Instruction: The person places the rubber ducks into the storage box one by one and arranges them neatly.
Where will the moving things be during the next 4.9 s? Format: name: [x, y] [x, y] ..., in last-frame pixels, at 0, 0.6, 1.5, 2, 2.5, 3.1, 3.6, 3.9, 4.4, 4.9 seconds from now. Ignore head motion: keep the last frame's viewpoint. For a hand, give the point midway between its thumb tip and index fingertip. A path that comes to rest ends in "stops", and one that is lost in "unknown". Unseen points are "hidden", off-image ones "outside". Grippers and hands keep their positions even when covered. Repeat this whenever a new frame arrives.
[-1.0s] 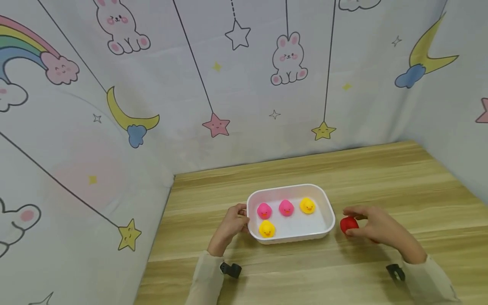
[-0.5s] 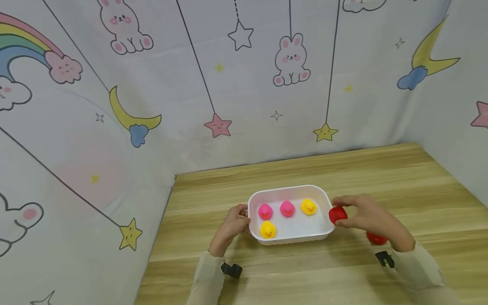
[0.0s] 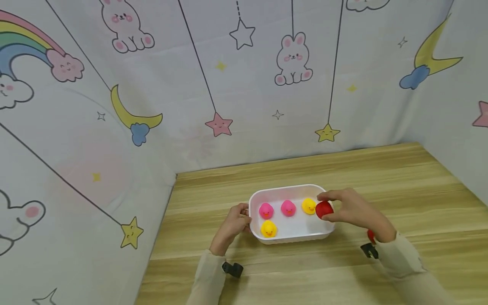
red rubber duck: [324, 210] [306, 213] [294, 224] stops
right hand: [314, 207] [298, 211] [285, 222] [284, 224] [283, 225] [284, 223] [294, 214] [306, 208] [321, 208] [346, 218]

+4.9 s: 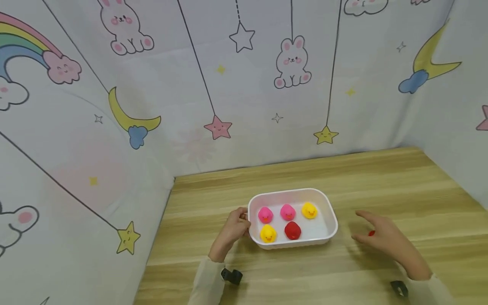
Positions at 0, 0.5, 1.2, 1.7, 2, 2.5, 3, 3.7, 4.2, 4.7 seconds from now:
red rubber duck: [376, 236] [376, 236] [378, 239] [372, 233] [367, 228] [358, 213] [339, 206] [315, 219] [315, 225] [314, 227]
right hand: [347, 222] [364, 235] [366, 235] [361, 230] [356, 226] [347, 212] [330, 205] [306, 218] [305, 226] [305, 228]

